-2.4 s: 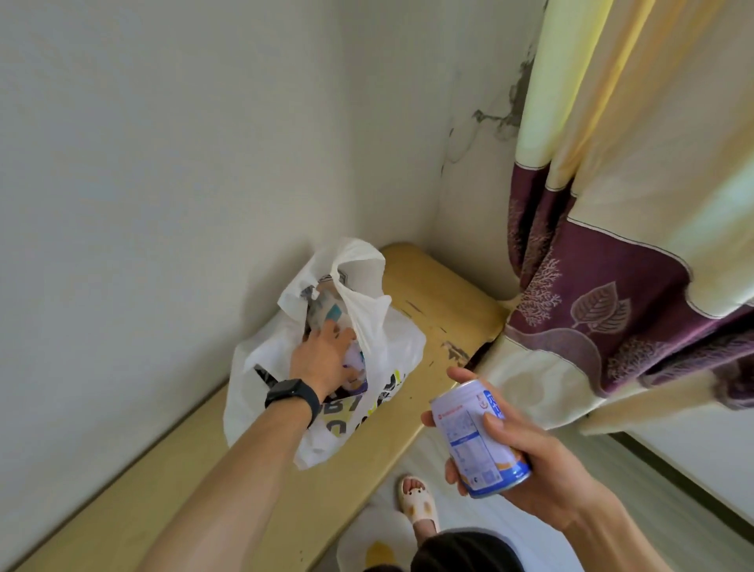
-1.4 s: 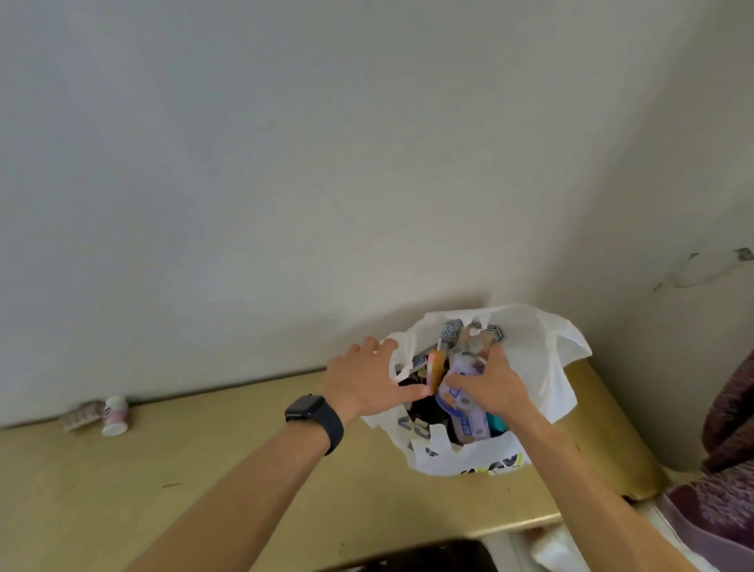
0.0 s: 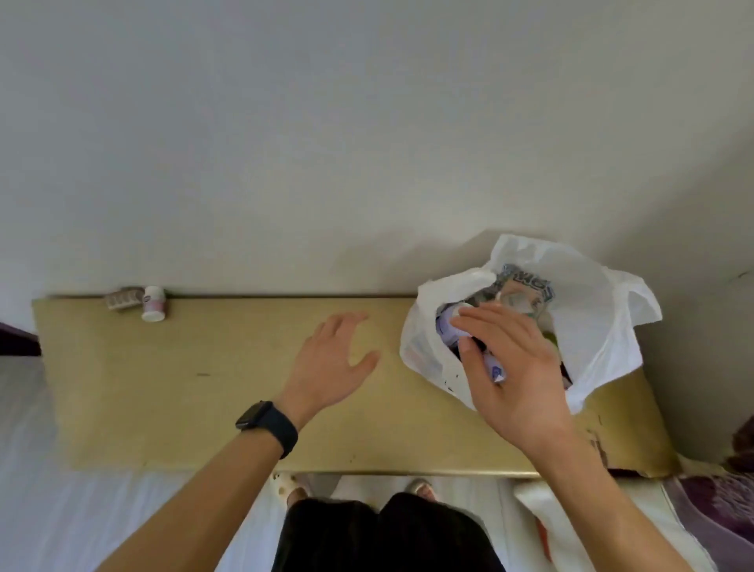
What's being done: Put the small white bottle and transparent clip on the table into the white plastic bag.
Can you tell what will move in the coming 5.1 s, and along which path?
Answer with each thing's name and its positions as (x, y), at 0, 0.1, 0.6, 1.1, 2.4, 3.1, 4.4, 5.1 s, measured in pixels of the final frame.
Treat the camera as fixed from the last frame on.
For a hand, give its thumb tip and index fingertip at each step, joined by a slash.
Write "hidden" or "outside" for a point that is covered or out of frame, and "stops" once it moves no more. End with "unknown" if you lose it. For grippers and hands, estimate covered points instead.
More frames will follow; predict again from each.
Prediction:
small white bottle with pink label: (153, 303) (153, 303) (153, 303) (147, 303) (214, 313) (341, 270) (575, 333) (515, 334)
transparent clip: (124, 298) (124, 298) (124, 298) (124, 298) (132, 323) (267, 227) hidden hidden
white plastic bag: (533, 324) (533, 324) (533, 324) (533, 324) (533, 324) (533, 324) (509, 337) (519, 345)
left hand: (378, 349)/(366, 313) (339, 370)/(331, 338) (163, 409)/(166, 394) (123, 417)/(110, 380) (133, 327)/(130, 319) (255, 210)/(285, 215) (492, 255)/(486, 272) (474, 255)/(471, 275)
right hand: (469, 339)/(458, 322) (410, 361)/(399, 346) (231, 377)/(224, 367) (128, 313)/(131, 300) (194, 320)/(195, 313) (327, 274)/(347, 239) (557, 333)/(585, 304) (531, 340)/(542, 302)

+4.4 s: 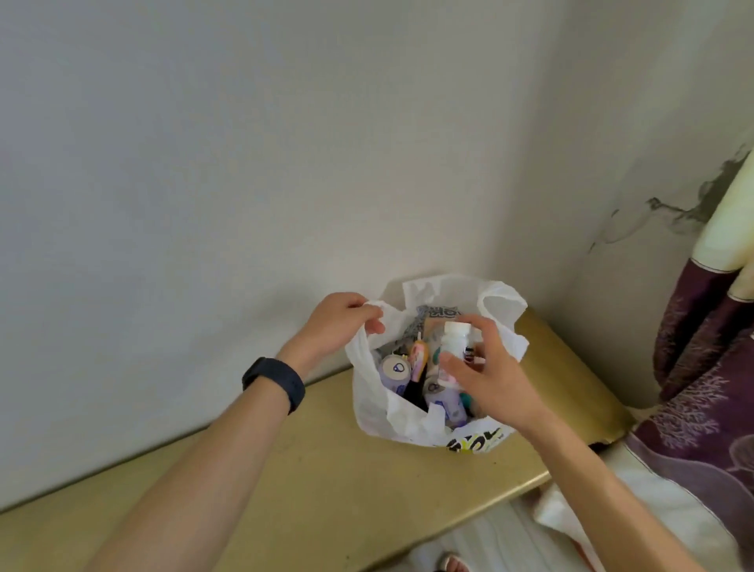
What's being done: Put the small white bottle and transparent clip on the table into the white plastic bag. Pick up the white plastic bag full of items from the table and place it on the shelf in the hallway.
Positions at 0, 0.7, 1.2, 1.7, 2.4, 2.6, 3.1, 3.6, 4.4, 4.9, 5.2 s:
small white bottle with pink label: (454, 349) (431, 365) (431, 365) hidden hidden hidden hidden hidden hidden hidden hidden
white plastic bag: (436, 368) (453, 369) (439, 374) (380, 375) outside outside hidden hidden hidden hidden hidden
left hand: (376, 310)/(378, 325) (361, 316)/(365, 333) (359, 310)/(364, 314) (261, 285)/(236, 296) outside unknown
right hand: (443, 354)/(454, 323) (442, 365)/(437, 330) (512, 322)/(514, 337) (448, 257)/(452, 276) outside outside unknown

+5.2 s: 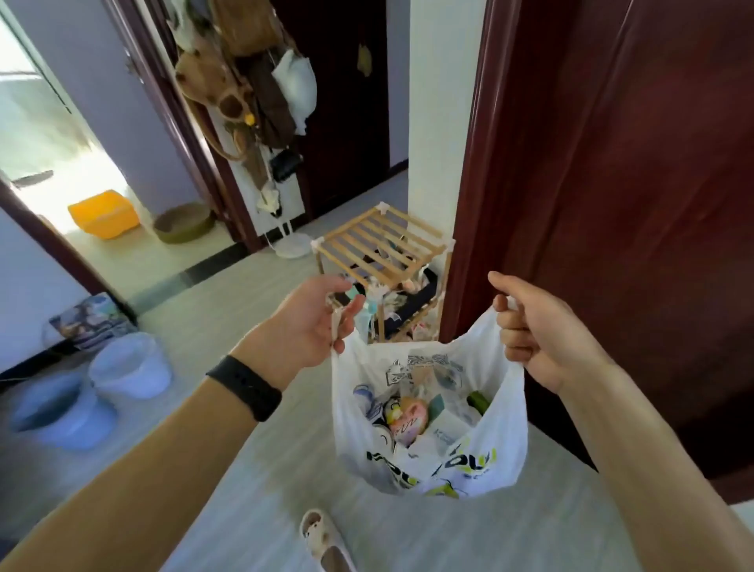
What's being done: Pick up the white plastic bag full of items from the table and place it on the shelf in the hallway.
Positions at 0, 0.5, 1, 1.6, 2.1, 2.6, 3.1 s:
white plastic bag: (426, 413) (343, 185) (347, 139) (341, 155) (355, 172) (358, 184) (366, 201)
left hand: (357, 292)/(359, 295) (336, 42)/(343, 53) (355, 39)/(359, 51) (371, 95)/(376, 104) (350, 162)/(365, 161) (356, 193)/(368, 187) (369, 173)/(378, 165)
right hand: (488, 274)/(503, 303) (417, 33)/(426, 56) (389, 41)/(398, 52) (399, 113)/(396, 118) (370, 182)/(405, 179) (387, 170)/(380, 182) (369, 194)/(383, 197)

